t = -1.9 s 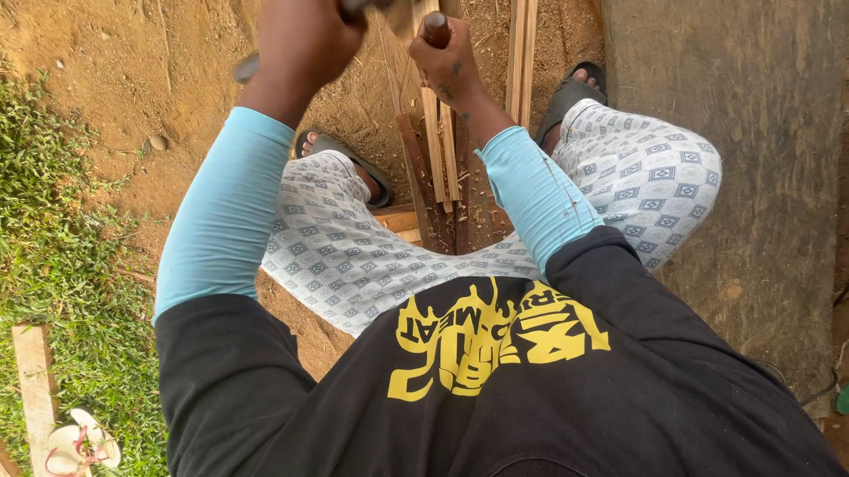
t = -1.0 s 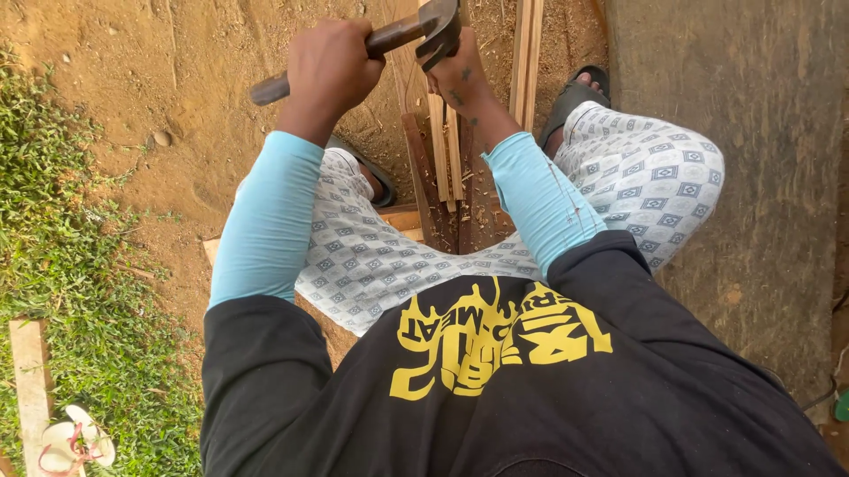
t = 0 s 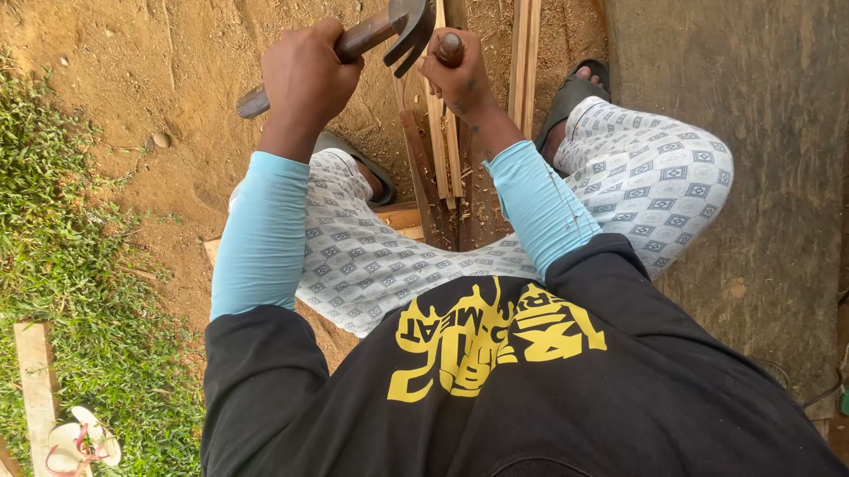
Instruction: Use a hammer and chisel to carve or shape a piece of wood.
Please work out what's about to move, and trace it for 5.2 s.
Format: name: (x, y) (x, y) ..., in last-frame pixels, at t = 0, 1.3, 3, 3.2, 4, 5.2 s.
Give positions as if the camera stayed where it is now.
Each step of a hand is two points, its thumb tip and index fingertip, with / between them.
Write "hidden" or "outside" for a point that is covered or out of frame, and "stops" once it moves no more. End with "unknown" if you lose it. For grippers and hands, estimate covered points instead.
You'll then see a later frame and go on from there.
claw hammer with wooden handle: (348, 46) (358, 54) (359, 41) (355, 39) (337, 31) (335, 43)
chisel with dark wooden handle: (447, 65) (446, 66) hidden (434, 60) (453, 86) (462, 57)
left hand: (356, 50)/(340, 52) (364, 58)/(350, 57) (370, 37)/(356, 40) unknown
right hand: (419, 58)/(434, 71) (411, 56)/(418, 64) (411, 52)/(416, 58) (408, 52)/(420, 63) (430, 106)/(460, 98) (439, 21)/(448, 39)

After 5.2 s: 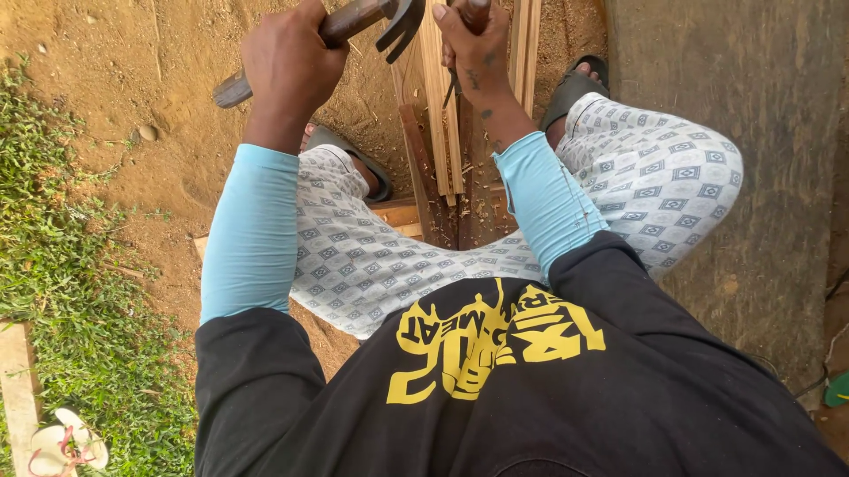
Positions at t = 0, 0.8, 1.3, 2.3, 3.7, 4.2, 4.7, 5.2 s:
claw hammer with wooden handle: (332, 30) (336, 34) (337, 38) (337, 42) hidden hidden (359, 16) (351, 17)
chisel with dark wooden handle: (463, 46) (459, 48) (456, 45) (449, 51) (436, 48) (436, 46) (436, 38) (454, 66)
right hand: (440, 9)/(449, 28) (433, 17)/(444, 32) (424, 26)/(435, 42) (420, 37)/(429, 53) (404, 37)/(424, 55) (401, 32)/(421, 50) (403, 28)/(422, 42) (426, 47)/(440, 50)

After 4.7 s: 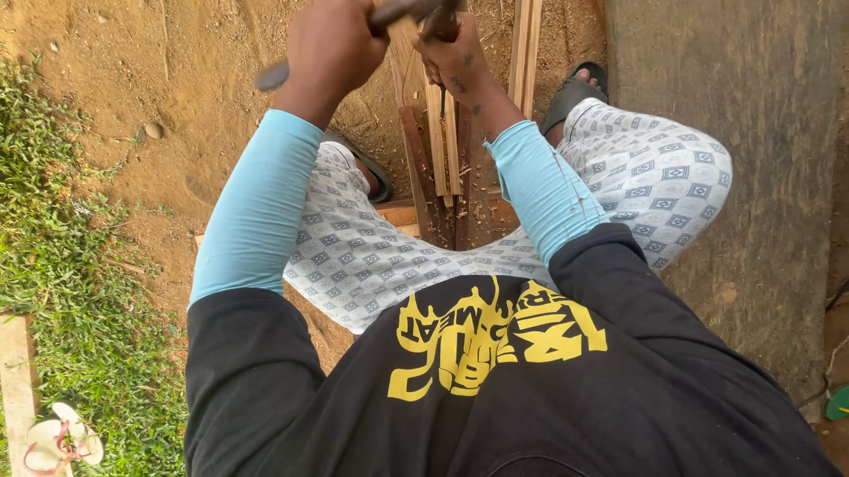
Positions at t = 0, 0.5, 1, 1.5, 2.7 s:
chisel with dark wooden handle: (443, 46) (460, 74) (462, 52) stops
left hand: (382, 21)/(369, 14) (368, 23)/(357, 19) (364, 28)/(351, 21) (368, 29)/(355, 24) (378, 35)/(366, 31)
right hand: (411, 36)/(429, 49) (433, 55)/(447, 58) (440, 28)/(452, 47) (433, 29)/(443, 50) (427, 30)/(434, 52)

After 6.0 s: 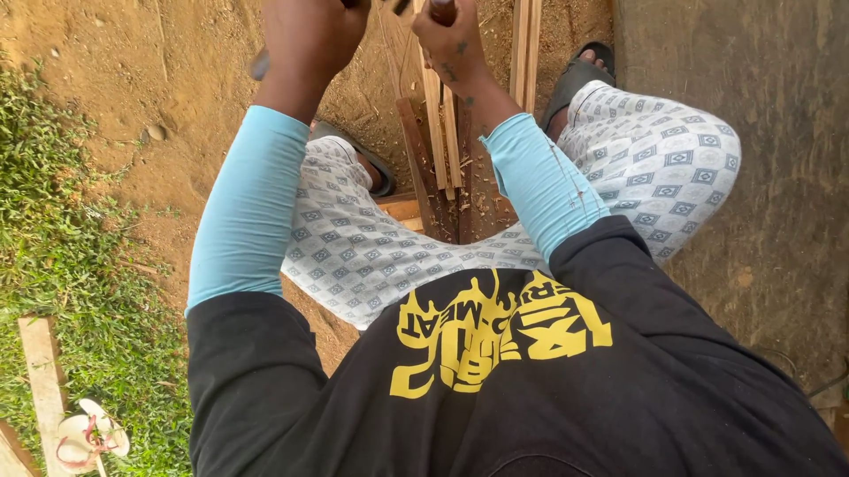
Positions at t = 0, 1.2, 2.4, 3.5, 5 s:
claw hammer with wooden handle: (340, 7) (335, 11) (353, 28) (351, 38) (353, 11)
chisel with dark wooden handle: (440, 33) (454, 46) (435, 44) (434, 37) (441, 31)
left hand: (359, 7)/(350, 7) (343, 16)/(332, 4) (361, 33)/(344, 32) (359, 46)/(341, 47) (358, 10)/(348, 4)
right hand: (416, 13)/(426, 26) (427, 26)/(441, 37) (407, 26)/(409, 35) (396, 38)/(404, 42) (410, 15)/(419, 29)

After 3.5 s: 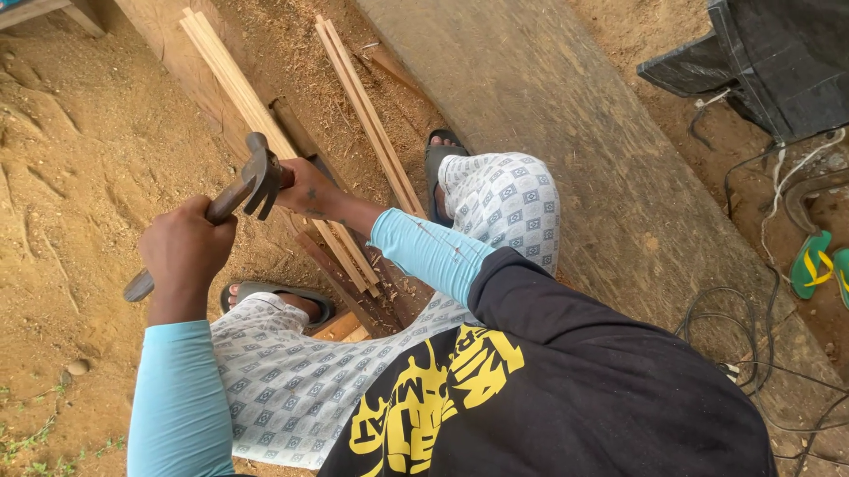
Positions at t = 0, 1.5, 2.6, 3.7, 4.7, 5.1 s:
claw hammer with wooden handle: (219, 212) (209, 196) (210, 189) (199, 196) (188, 200) (189, 202)
chisel with dark wooden handle: (289, 183) (292, 178) hidden (315, 186) (311, 168) (303, 172)
left hand: (228, 216)/(213, 222) (213, 194)/(202, 193) (223, 185)/(211, 187) (206, 196)/(196, 195) (196, 203)/(185, 197) (200, 203)/(188, 203)
right hand: (257, 197)/(267, 196) (262, 177)/(274, 183) (262, 176)/(274, 175) (287, 190)/(309, 191) (276, 159)/(295, 163) (272, 166)/(285, 165)

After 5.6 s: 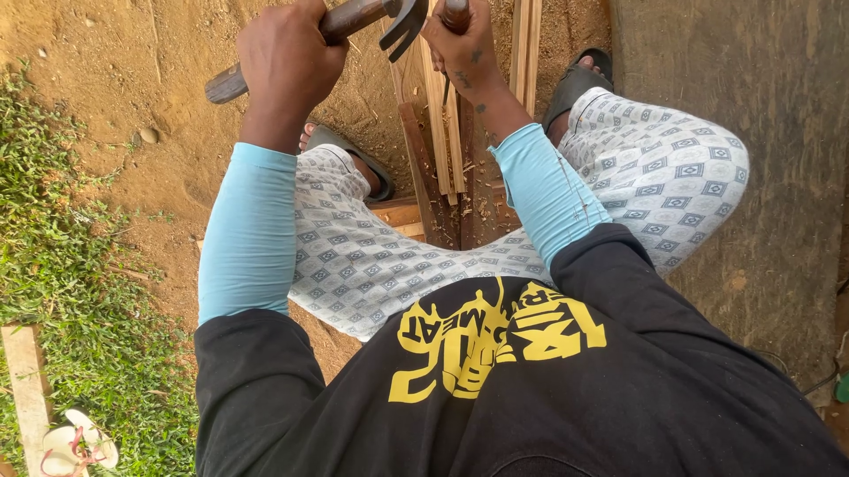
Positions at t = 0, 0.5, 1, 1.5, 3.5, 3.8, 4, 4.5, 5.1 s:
claw hammer with wooden handle: (329, 28) (331, 32) (336, 35) (346, 29) (332, 5) (323, 6) (346, 16) (303, 3) (321, 14)
left hand: (338, 35)/(326, 28) (341, 36)/(326, 32) (346, 35)/(330, 34) (358, 33)/(343, 30) (343, 4)/(328, 2) (357, 19)/(348, 11) (358, 16)/(345, 7) (322, 7)/outside (330, 19)/outside
right hand: (427, 18)/(436, 23) (422, 19)/(436, 29) (415, 23)/(415, 25) (424, 16)/(425, 26) (402, 30)/(412, 43) (405, 26)/(420, 41) (408, 27)/(417, 36) (412, 41)/(428, 52) (420, 33)/(436, 42)

